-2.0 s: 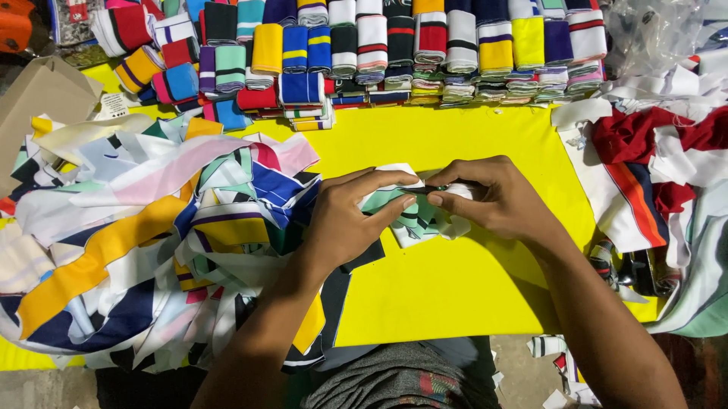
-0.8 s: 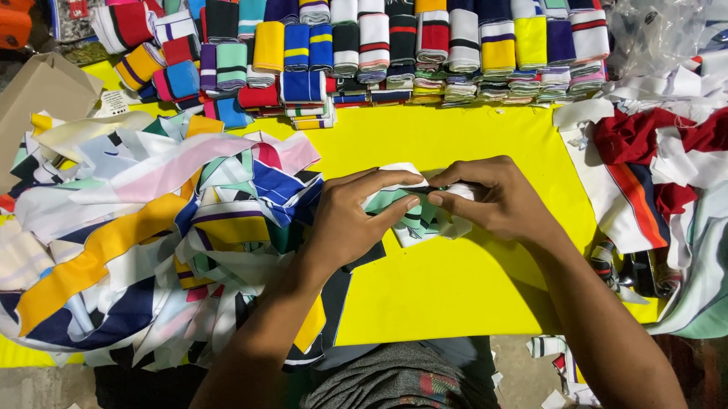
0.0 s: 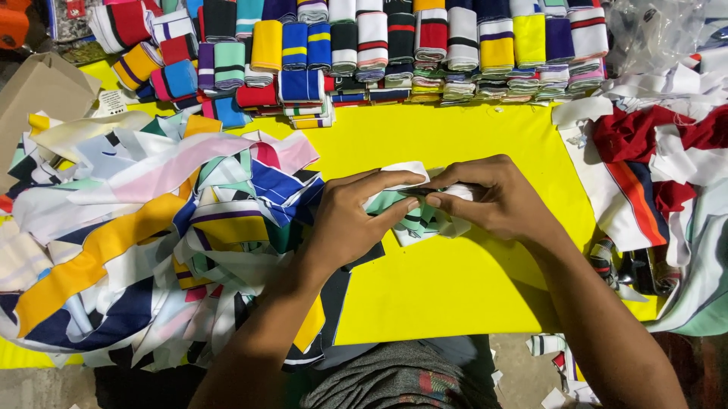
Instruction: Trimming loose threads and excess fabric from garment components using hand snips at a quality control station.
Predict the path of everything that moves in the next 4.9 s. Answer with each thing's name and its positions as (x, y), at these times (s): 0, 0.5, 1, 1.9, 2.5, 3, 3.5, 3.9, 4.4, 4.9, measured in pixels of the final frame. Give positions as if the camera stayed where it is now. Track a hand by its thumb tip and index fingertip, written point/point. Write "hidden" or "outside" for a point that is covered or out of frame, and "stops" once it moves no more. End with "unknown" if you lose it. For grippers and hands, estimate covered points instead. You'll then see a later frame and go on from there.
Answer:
thread snips with white cloth-wrapped handle: (446, 192) (464, 169) (469, 174) (468, 172) (474, 167) (471, 166) (469, 175) (455, 189) stops
left hand: (417, 201)/(423, 173) (404, 195)/(414, 175) (393, 179)/(390, 172) (385, 188)/(410, 180) (399, 187)/(419, 173) (399, 191)/(412, 189) (402, 189)/(403, 164) (405, 191)/(404, 161) (409, 195)/(411, 164) (410, 195)/(411, 163)
right hand: (433, 199)/(422, 195) (461, 163)/(441, 149) (450, 191)/(448, 186) (449, 181)/(448, 182) (450, 176)/(451, 178) (448, 174)/(450, 179) (470, 179)/(442, 167) (443, 194)/(424, 186) (436, 191)/(418, 182) (436, 187)/(418, 180)

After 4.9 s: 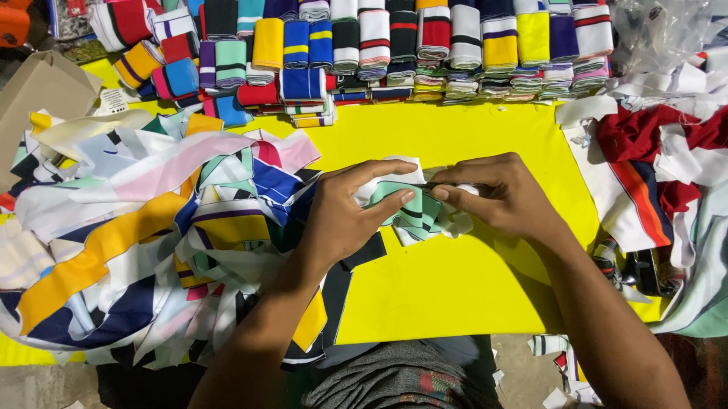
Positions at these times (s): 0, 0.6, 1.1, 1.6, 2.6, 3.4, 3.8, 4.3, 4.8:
thread snips with white cloth-wrapped handle: (454, 189) (458, 195) (465, 199) (465, 199) (465, 199) (455, 195) (471, 176) (428, 171) (440, 179)
left hand: (411, 196)/(412, 163) (385, 167)/(388, 142) (380, 165)/(384, 142) (380, 163)/(385, 142) (384, 167)/(388, 146) (393, 175)/(393, 156) (390, 171)/(388, 156) (391, 178)/(396, 162) (403, 180)/(404, 158)
right hand: (437, 188)/(419, 181) (453, 205)/(449, 182) (533, 271)/(529, 212) (490, 272)/(490, 249) unknown

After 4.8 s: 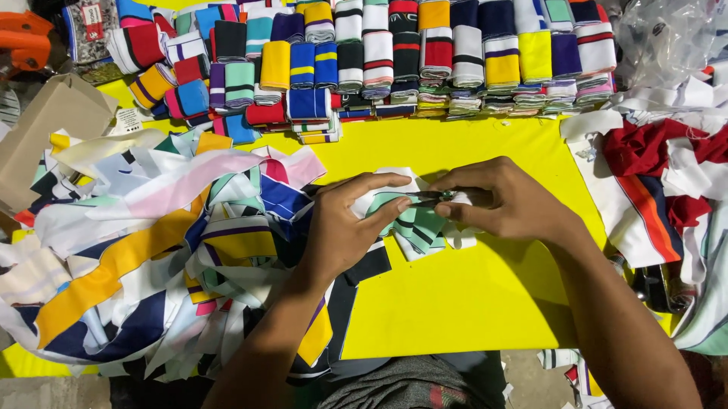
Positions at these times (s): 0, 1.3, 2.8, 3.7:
right hand: (439, 208)/(424, 199) (433, 201)/(412, 184) stops

